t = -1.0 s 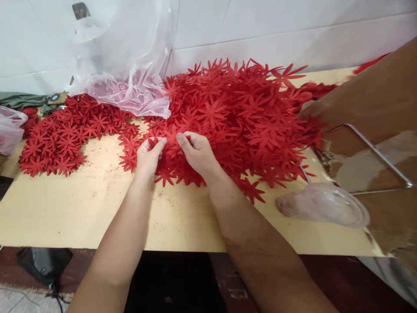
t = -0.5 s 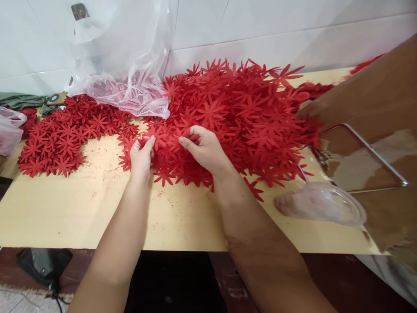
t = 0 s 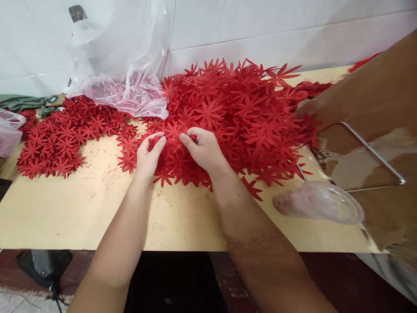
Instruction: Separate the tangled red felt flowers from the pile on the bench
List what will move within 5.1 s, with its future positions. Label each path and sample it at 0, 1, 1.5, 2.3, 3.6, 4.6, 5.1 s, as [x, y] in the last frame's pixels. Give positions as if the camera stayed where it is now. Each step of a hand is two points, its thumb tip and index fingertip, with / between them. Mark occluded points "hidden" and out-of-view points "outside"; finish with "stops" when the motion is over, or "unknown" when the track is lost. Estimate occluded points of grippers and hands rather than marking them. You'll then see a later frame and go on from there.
small stack of red felt flowers: [171, 136] [165, 147] [166, 146] [182, 133] hidden hidden hidden
left hand: [166, 137]/[165, 134] [166, 135]/[166, 151] [173, 141]/[173, 146] [175, 148]/[179, 148] [137, 166]/[134, 158] [183, 163]/[189, 155] [148, 155]/[154, 153]

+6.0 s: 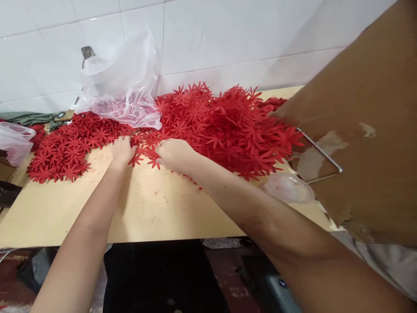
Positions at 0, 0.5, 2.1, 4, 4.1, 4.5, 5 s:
left hand: [136, 146]/[131, 142] [130, 137]/[130, 136] [141, 149]/[156, 137] [138, 151]/[146, 141] [139, 151]/[145, 141] [137, 150]/[155, 135] [139, 149]/[157, 137]
right hand: [157, 161]/[159, 156] [150, 143]/[153, 133] [148, 136]/[149, 135] [140, 158]/[136, 148] [141, 155]/[136, 147] unknown

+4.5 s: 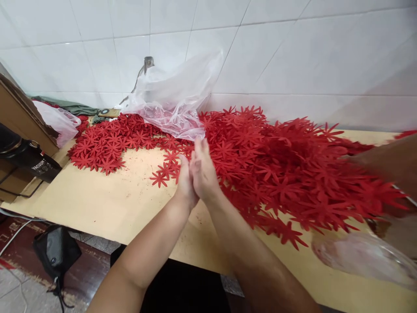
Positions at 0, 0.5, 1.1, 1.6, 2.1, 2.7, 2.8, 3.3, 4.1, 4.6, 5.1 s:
small stack of red felt flowers: hidden hidden hidden hidden hidden [195, 164] [198, 163] [200, 164] [212, 173] [217, 170] [213, 171]

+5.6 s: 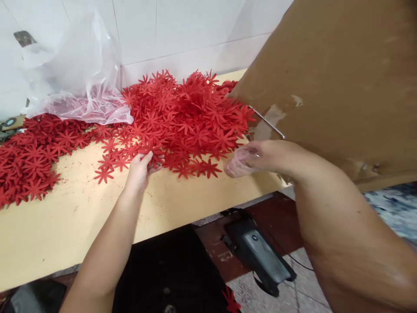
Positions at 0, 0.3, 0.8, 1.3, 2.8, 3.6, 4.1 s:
small stack of red felt flowers: [154, 155] [155, 154] [151, 147] [134, 149] [139, 151] [143, 149] [134, 150]
left hand: [154, 150]/[155, 154] [148, 150]/[156, 151] [151, 151]/[150, 152] [134, 152]/[131, 150] [135, 146]/[131, 153] [144, 148]/[139, 150] [134, 146]/[129, 149]
right hand: [241, 163]/[239, 155] [206, 147]/[206, 135] [152, 142]/[148, 142] [150, 133]/[156, 139] [141, 154]/[145, 150] [146, 147]/[153, 146] [153, 139]/[153, 139]

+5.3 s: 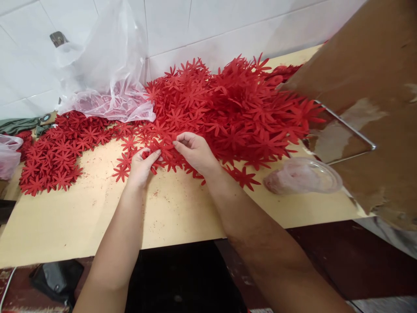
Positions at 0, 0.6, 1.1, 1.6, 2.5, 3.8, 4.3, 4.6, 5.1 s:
right hand: [169, 143]/[175, 145] [166, 146]/[174, 143] [162, 148]/[170, 147] [169, 143]/[169, 133] [166, 145]/[172, 151] [163, 150]/[175, 152] [166, 146]/[167, 137] [164, 145]/[170, 151] [162, 148]/[172, 156]

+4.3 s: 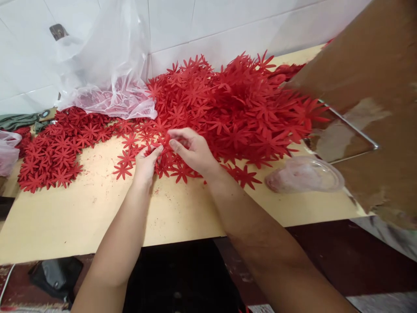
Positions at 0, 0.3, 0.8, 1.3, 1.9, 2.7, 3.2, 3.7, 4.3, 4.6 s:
left hand: [165, 144]/[159, 149] [170, 144]/[165, 147] [167, 144]/[162, 145] [158, 142]/[155, 145] [159, 138]/[162, 142] [166, 146]/[161, 146] [161, 148]/[158, 139] [167, 146]/[163, 142] [165, 145]/[157, 152] [167, 144]/[160, 152]
right hand: [167, 143]/[168, 135] [166, 143]/[171, 149] [164, 145]/[173, 153] [173, 138]/[178, 127] [178, 139]/[181, 132] [161, 152]/[161, 149] [177, 134]/[182, 136] [167, 143]/[172, 149] [174, 136]/[172, 134] [164, 145]/[169, 147]

